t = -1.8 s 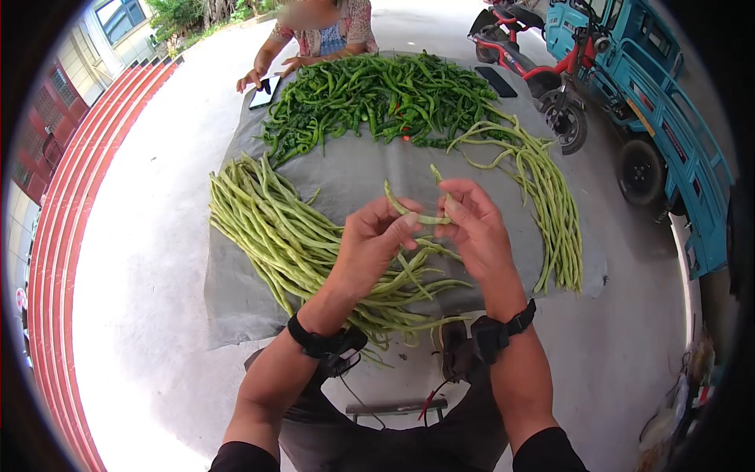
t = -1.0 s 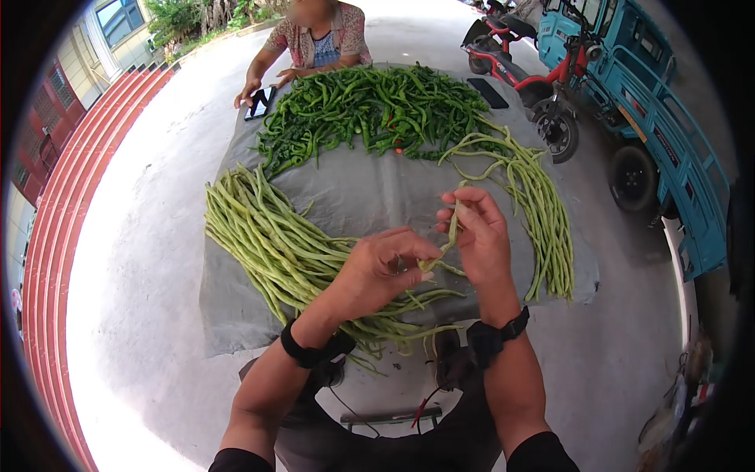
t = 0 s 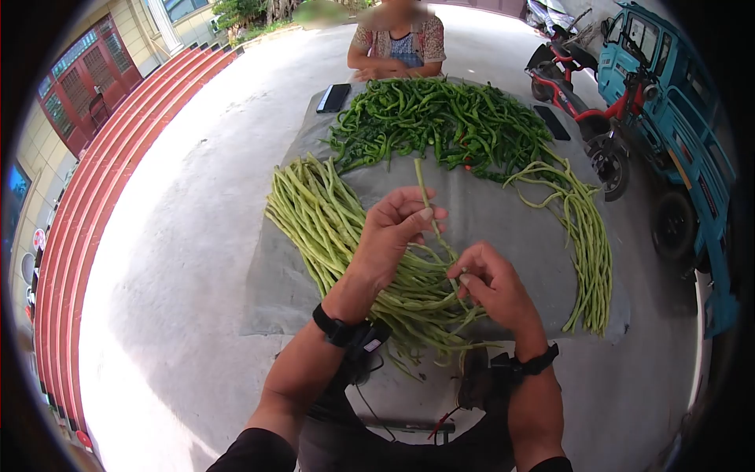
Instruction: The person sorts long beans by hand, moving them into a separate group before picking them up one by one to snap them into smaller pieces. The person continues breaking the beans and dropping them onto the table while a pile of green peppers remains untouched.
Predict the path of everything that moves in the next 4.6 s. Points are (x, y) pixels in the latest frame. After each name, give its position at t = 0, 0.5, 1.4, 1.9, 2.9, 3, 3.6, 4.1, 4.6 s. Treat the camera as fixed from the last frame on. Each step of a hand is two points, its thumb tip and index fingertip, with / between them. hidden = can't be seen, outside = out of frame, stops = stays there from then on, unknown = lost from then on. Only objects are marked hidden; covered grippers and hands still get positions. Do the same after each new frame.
thin pale green long bean: (448, 250) (427, 239) (357, 225) (355, 228) hidden hidden hidden hidden hidden
pale green long bean: hidden hidden hidden hidden hidden hidden hidden (580, 253) (581, 272)
left hand: (428, 209)/(433, 194) (368, 183)/(367, 175) (306, 179)/(295, 173) (302, 174)/(301, 169) (305, 187)/(313, 175) (306, 188)/(314, 175) (305, 178)/(311, 171) (311, 176)/(321, 172) (331, 177)/(338, 174)
right hand: (466, 278)/(462, 267) (465, 270)/(461, 259) (393, 270)/(391, 257) (378, 269)/(373, 250) (383, 266)/(376, 247) (382, 265)/(378, 247) (428, 249)/(434, 240) (583, 268)/(586, 262) (582, 283)/(587, 284)

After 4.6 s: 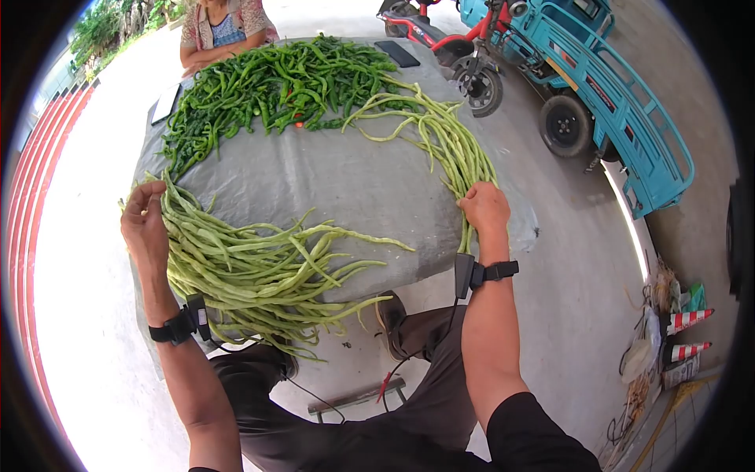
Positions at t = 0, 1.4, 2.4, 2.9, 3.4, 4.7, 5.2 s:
pale green long bean: (459, 191) (301, 229) (211, 238) hidden hidden hidden hidden
left hand: (154, 192)/(160, 185) (289, 223)/(289, 211) (139, 206)/(141, 202) (142, 209)/(144, 203) (139, 212)/(138, 205) (156, 199)/(156, 191) (158, 195)/(158, 190)
right hand: (465, 202)/(470, 202) (301, 209)/(302, 202) (309, 203)/(307, 199) (315, 199)/(312, 197) (388, 165)/(388, 167) (454, 204)/(466, 194) (454, 185)/(461, 179)

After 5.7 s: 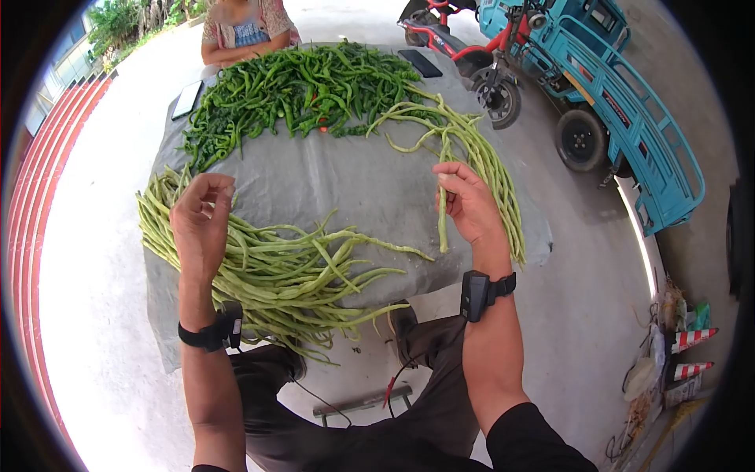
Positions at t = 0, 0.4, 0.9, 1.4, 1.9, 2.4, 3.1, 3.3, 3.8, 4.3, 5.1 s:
thick pale green long bean: (445, 153) (415, 155) (392, 166) (368, 176) (267, 181) (223, 232) (217, 240) (217, 240) (220, 238) hidden hidden
left hand: (227, 190)/(228, 184) (320, 234)/(328, 206) (340, 223)/(344, 207) (238, 193)/(251, 180) (131, 182)/(149, 170) (120, 196)/(126, 203) (154, 196)/(143, 197) (158, 196)/(149, 198) (168, 205)/(155, 204) (166, 200)/(161, 201) (183, 192)/(180, 190)
right hand: (441, 177)/(436, 170) (408, 180)/(398, 173) (365, 198)/(362, 178) (397, 190)/(404, 180) (372, 196)/(371, 182) (307, 267)/(299, 248) (278, 269)/(270, 260) (274, 261)/(266, 251) (261, 263)/(254, 249) (282, 256)/(286, 240) (420, 185)/(419, 162)

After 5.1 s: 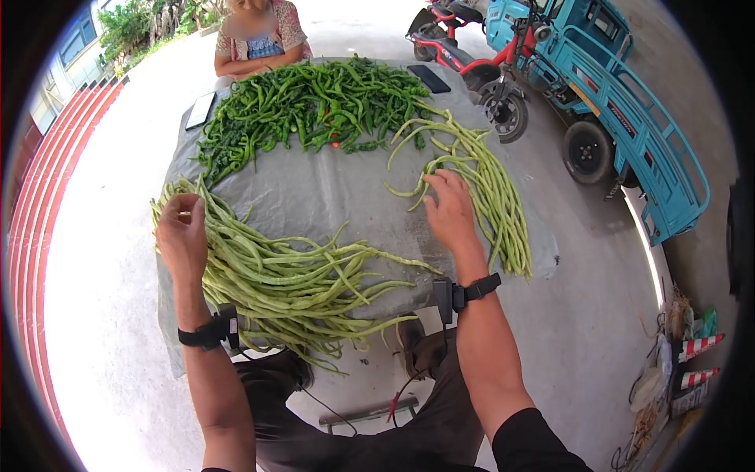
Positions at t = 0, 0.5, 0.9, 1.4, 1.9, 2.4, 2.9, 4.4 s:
small green pepper: (438, 169) (438, 169) (438, 169) (444, 175) (444, 188) (445, 206) hidden hidden
left hand: (199, 202)/(196, 201) (205, 198)/(202, 197) (207, 195)/(205, 194) (207, 194)/(205, 194) (206, 195)/(206, 195) (207, 196)/(205, 197) (204, 196)/(202, 196) (223, 192)/(222, 191)
right hand: (429, 200)/(428, 178) (422, 189)/(420, 172) (460, 161)/(457, 152) (462, 157)/(466, 155) (462, 156)/(463, 152) (460, 177)/(458, 178) (433, 148)/(449, 119) (475, 214)/(482, 213)

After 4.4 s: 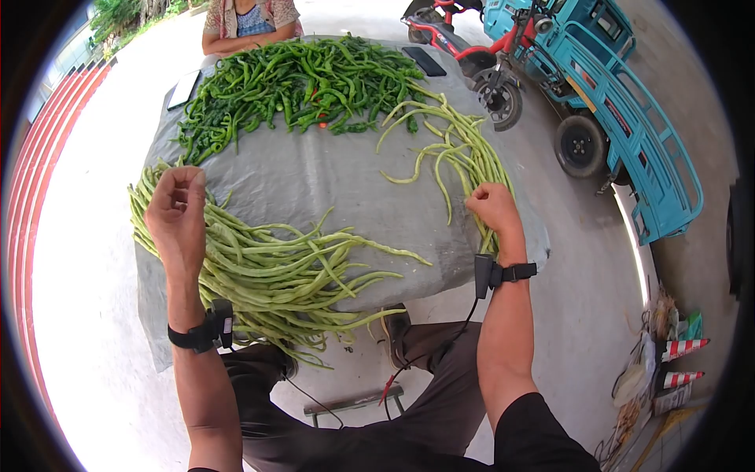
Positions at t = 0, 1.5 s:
crooked pale green long bean: (468, 189) (332, 205)
left hand: (200, 176)/(199, 175) (283, 207)/(280, 192)
right hand: (468, 203)/(475, 203) (353, 187)/(356, 186)

